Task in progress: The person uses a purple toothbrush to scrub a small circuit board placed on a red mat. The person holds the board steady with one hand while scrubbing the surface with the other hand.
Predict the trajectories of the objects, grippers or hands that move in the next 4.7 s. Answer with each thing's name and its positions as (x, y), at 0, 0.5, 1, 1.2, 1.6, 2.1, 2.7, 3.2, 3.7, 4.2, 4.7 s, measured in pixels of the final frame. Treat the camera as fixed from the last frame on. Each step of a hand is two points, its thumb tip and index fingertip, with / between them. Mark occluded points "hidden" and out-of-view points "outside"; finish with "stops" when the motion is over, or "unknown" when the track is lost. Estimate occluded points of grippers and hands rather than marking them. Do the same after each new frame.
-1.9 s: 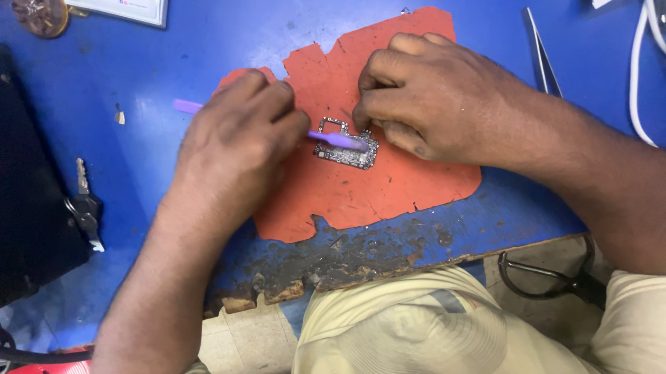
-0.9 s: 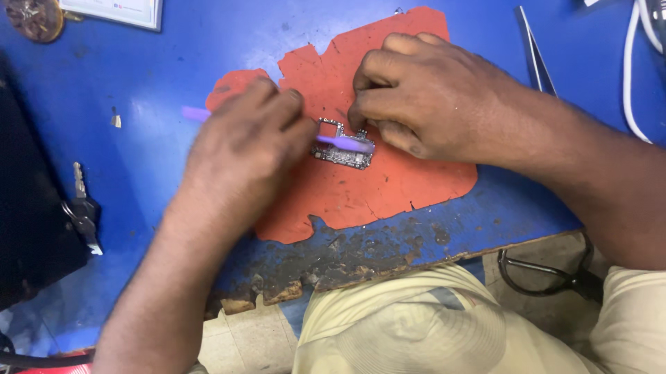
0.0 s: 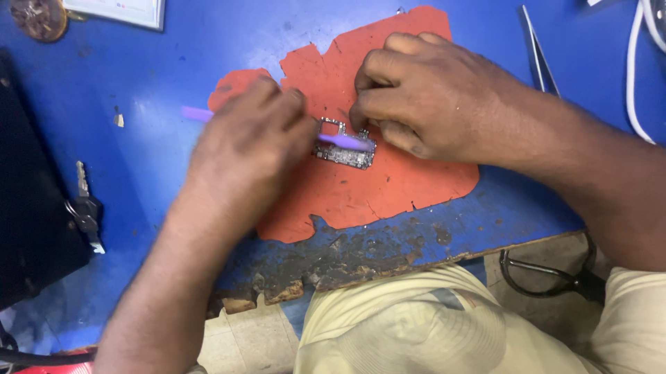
purple toothbrush: (279, 129) (291, 136) (261, 122) (291, 138) (283, 132) (271, 123) (268, 122) (293, 140) (264, 129) (175, 98) (326, 204)
left hand: (299, 143)/(302, 135) (308, 154)/(316, 143) (277, 134)/(279, 130) (309, 151)/(307, 150) (303, 147)/(306, 138) (293, 138)/(293, 130) (287, 138)/(287, 133) (310, 165)/(313, 152) (279, 145)/(283, 136) (201, 100)/(201, 103) (355, 216)/(345, 182)
right hand: (386, 132)/(365, 129) (389, 132)/(367, 126) (389, 131)/(363, 128) (388, 132)/(365, 125) (388, 131)/(364, 125) (388, 133)/(367, 127) (387, 133)/(364, 129) (391, 133)/(366, 130) (390, 132)/(366, 130) (381, 134)/(364, 125) (347, 221)/(342, 197)

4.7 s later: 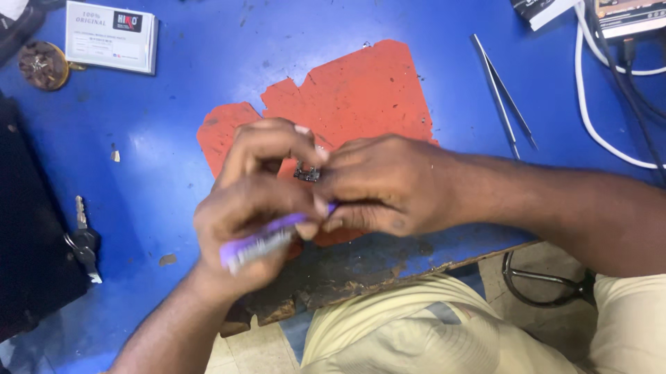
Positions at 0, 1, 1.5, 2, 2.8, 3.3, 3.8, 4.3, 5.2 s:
purple toothbrush: (304, 219) (371, 107) (354, 121) (360, 129) (376, 107) (358, 129) (379, 106) (357, 129) (388, 44)
small circuit board: (310, 172) (304, 152) (302, 151) (309, 161) stops
left hand: (326, 229)/(316, 198) (303, 180)/(291, 142) (303, 173)/(300, 130) (311, 187)/(308, 140) (310, 185)/(309, 139) (313, 186)/(308, 138) (312, 188)/(309, 139) (312, 189)/(309, 138) (317, 191)/(309, 138)
right hand: (328, 235)/(321, 213) (381, 120)/(371, 101) (365, 136)/(361, 121) (388, 140)/(370, 125) (382, 120)/(379, 108) (366, 146)/(365, 133) (387, 119)/(381, 109) (382, 139)/(356, 134) (400, 57)/(394, 50)

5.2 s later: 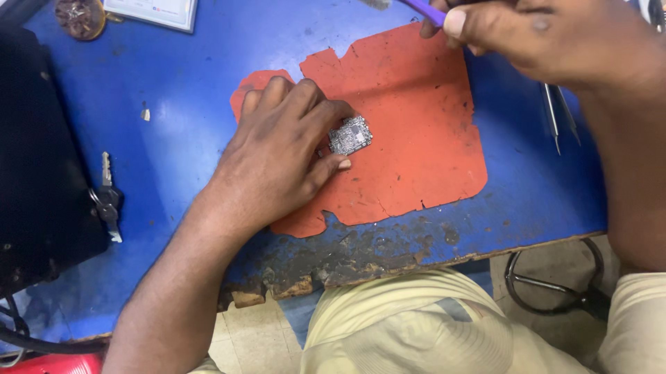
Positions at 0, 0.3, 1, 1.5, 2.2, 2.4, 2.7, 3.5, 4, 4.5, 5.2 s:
purple toothbrush: (442, 19) (424, 56) (421, 102) (417, 104) (414, 107) (415, 107) (417, 107) (418, 103) (414, 102) (416, 102) (418, 98)
left hand: (348, 169)/(347, 113) (353, 165)/(346, 118) (320, 156)/(330, 134) (321, 163)/(335, 156) (311, 161)/(326, 149) (318, 164)/(336, 149) (306, 168)/(327, 155) (289, 96)/(287, 94) (284, 91)/(272, 81) (282, 100)/(260, 89) (310, 108)/(286, 111)
right hand: (455, 33)/(446, 26) (426, 69)/(430, 43) (431, 119)/(421, 101) (430, 117)/(422, 100) (427, 122)/(421, 101) (431, 122)/(426, 100) (429, 123)/(425, 99) (424, 123)/(429, 97) (424, 114)/(419, 94) (426, 115)/(423, 93) (427, 114)/(426, 87)

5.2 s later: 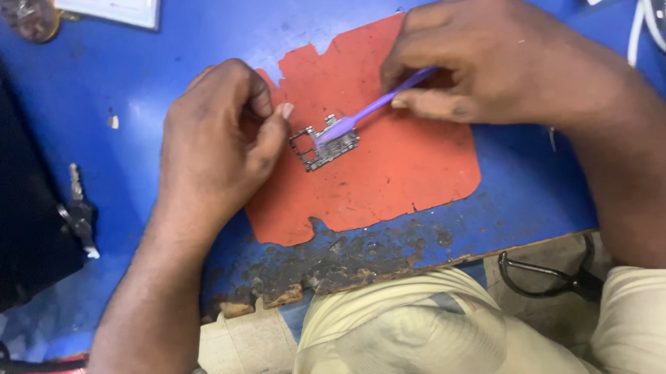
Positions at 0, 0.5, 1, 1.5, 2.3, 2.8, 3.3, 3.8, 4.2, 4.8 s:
purple toothbrush: (395, 95) (395, 96) (389, 93) (380, 107) (396, 92) (379, 116) (400, 108) (387, 118) (375, 123) (402, 88)
left hand: (282, 108)/(254, 113) (275, 103)/(263, 103) (261, 104)/(270, 97) (319, 170)/(311, 119) (311, 176)/(308, 129) (315, 177)/(313, 128) (282, 161)/(316, 133) (286, 151)/(313, 132) stops
right hand: (405, 112)/(403, 83) (410, 109)/(405, 94) (405, 104)/(398, 91) (404, 123)/(393, 106) (403, 104)/(399, 86) (393, 131)/(391, 119) (420, 125)/(405, 110) (407, 137)/(391, 123) (400, 138)/(393, 126) (417, 100)/(409, 81)

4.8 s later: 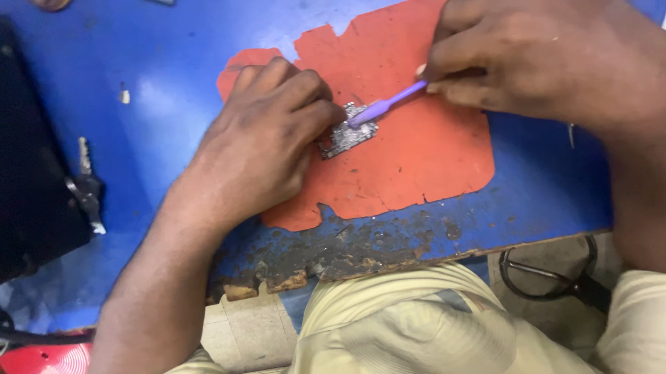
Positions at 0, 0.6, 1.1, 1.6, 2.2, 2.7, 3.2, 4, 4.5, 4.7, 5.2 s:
purple toothbrush: (430, 81) (415, 94) (403, 101) (413, 98) (396, 111) (418, 93) (395, 115) (408, 100) (411, 91) (408, 100) (411, 93)
left hand: (308, 136)/(336, 118) (304, 136)/(336, 112) (301, 133)/(331, 112) (308, 138)/(342, 112) stops
right hand: (445, 95)/(438, 75) (433, 113)/(426, 99) (429, 117)/(426, 107) (427, 114)/(420, 97) (417, 128)/(397, 117) (430, 106)/(417, 89) (414, 135)/(402, 123) (430, 119)/(413, 107) (422, 109)/(407, 95) (425, 121)/(406, 108) (422, 109)/(407, 95)

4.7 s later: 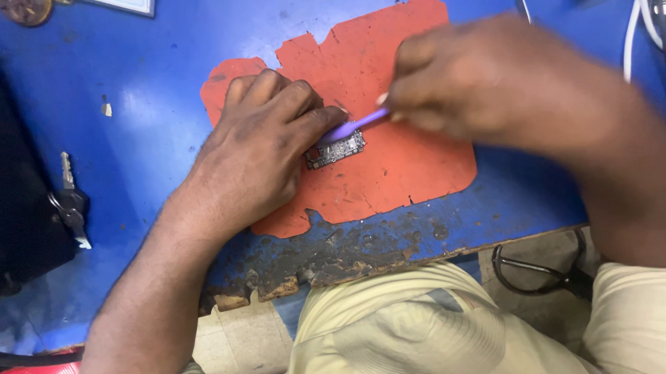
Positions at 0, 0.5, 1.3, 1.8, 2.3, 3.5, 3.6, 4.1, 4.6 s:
purple toothbrush: (399, 106) (401, 100) (434, 65) (425, 70) (398, 105) (391, 92) (381, 99) (378, 109) (375, 105)
small circuit board: (332, 144) (330, 145) (336, 142) (334, 147) (342, 161) (349, 154) stops
left hand: (296, 145)/(337, 115) (298, 145)/(337, 115) (332, 162)/(317, 116) (312, 160)/(322, 124) (323, 177)/(332, 138) (318, 171)/(341, 134) (317, 170)/(340, 133) (312, 168)/(339, 133) (310, 167)/(337, 135)
right hand: (416, 126)/(397, 114) (412, 115)/(398, 102) (445, 68)/(432, 60) (435, 60)/(424, 62) (417, 98)/(399, 87) (403, 98)/(406, 86) (403, 95)/(403, 92) (406, 105)/(399, 107) (397, 106)/(399, 107)

